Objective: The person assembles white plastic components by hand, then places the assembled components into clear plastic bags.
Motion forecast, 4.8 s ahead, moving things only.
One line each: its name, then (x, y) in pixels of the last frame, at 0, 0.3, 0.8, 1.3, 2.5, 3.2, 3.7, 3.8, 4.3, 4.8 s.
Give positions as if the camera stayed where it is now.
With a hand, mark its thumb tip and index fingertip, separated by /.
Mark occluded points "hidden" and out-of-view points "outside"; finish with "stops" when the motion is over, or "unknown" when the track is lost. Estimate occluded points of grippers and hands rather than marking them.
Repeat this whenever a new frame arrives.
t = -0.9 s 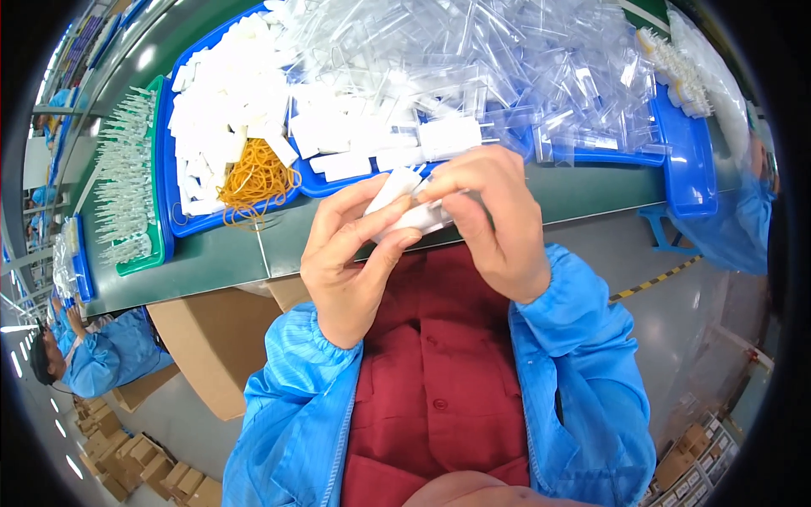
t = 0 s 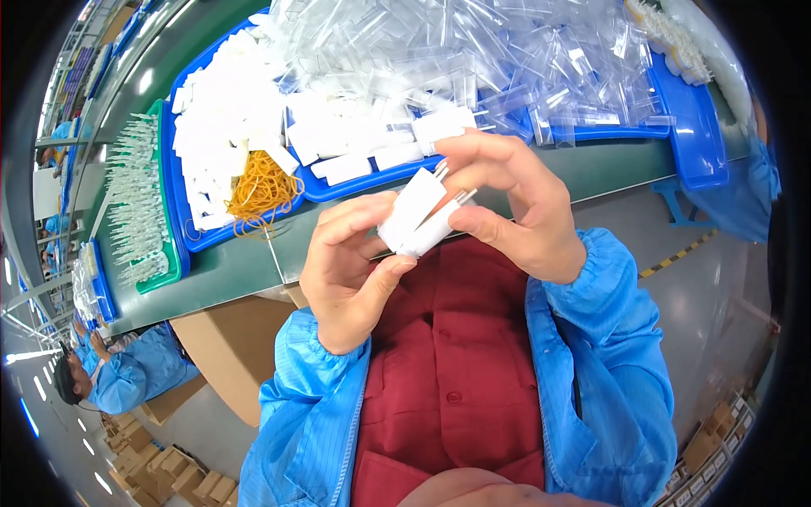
bunch of white plastic components: (422, 215) (426, 234) (405, 221) (407, 214) (409, 206) (414, 203) (429, 218) (421, 216) (423, 220) (454, 203)
clear plastic sleeve: hidden hidden hidden (443, 124) (460, 200) (452, 186) (445, 229) (440, 233) hidden hidden
left hand: (412, 258)/(384, 210) (424, 276)/(420, 233) (413, 249)/(398, 220) (411, 242)/(397, 213) (419, 225)/(413, 206) (407, 239)/(388, 189) (413, 265)/(398, 231) (419, 265)/(397, 222) (430, 260)/(417, 222) (457, 234)/(452, 201)
right hand: (453, 227)/(447, 146) (458, 249)/(438, 184) (431, 149)/(440, 126) (429, 149)/(441, 104) (438, 212)/(461, 173) (457, 178)/(467, 153) (443, 240)/(451, 179) (448, 241)/(449, 175) (449, 255)/(439, 212) (524, 119)/(531, 97)

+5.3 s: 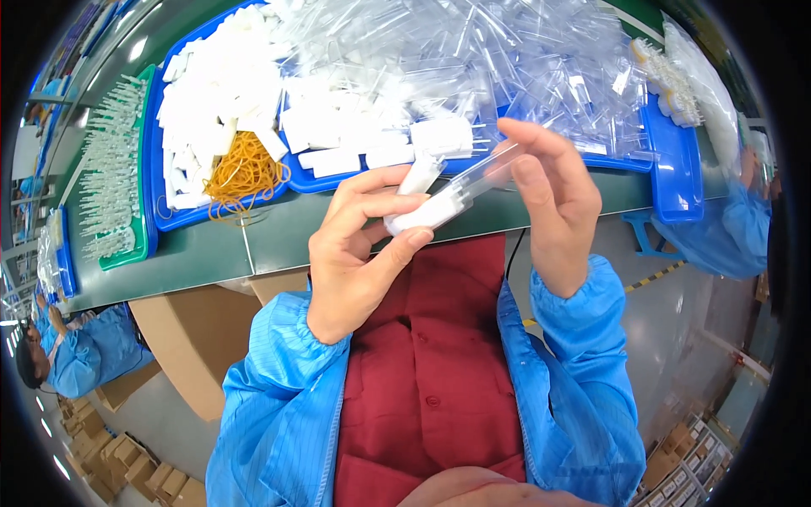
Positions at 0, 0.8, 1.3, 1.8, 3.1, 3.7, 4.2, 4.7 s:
bunch of white plastic components: (423, 198) (404, 201) (404, 201) (404, 209) (412, 202) (414, 208) (423, 216) (347, 184)
clear plastic sleeve: (488, 170) (477, 177) (452, 198) (449, 214) (462, 192) (435, 219) (438, 232) (356, 191)
left hand: (426, 234)/(422, 200) (404, 228)/(397, 196) (404, 230)/(401, 202) (407, 226)/(404, 206) (398, 230)/(404, 195) (414, 245)/(416, 201) (409, 264)/(393, 194) (379, 234)/(331, 157)
right hand: (517, 160)/(505, 126) (488, 179)/(488, 133) (464, 197)/(462, 155) (443, 225)/(462, 201) (462, 193)/(463, 160) (449, 214)/(454, 189) (453, 231)/(460, 187) (442, 219)/(449, 148)

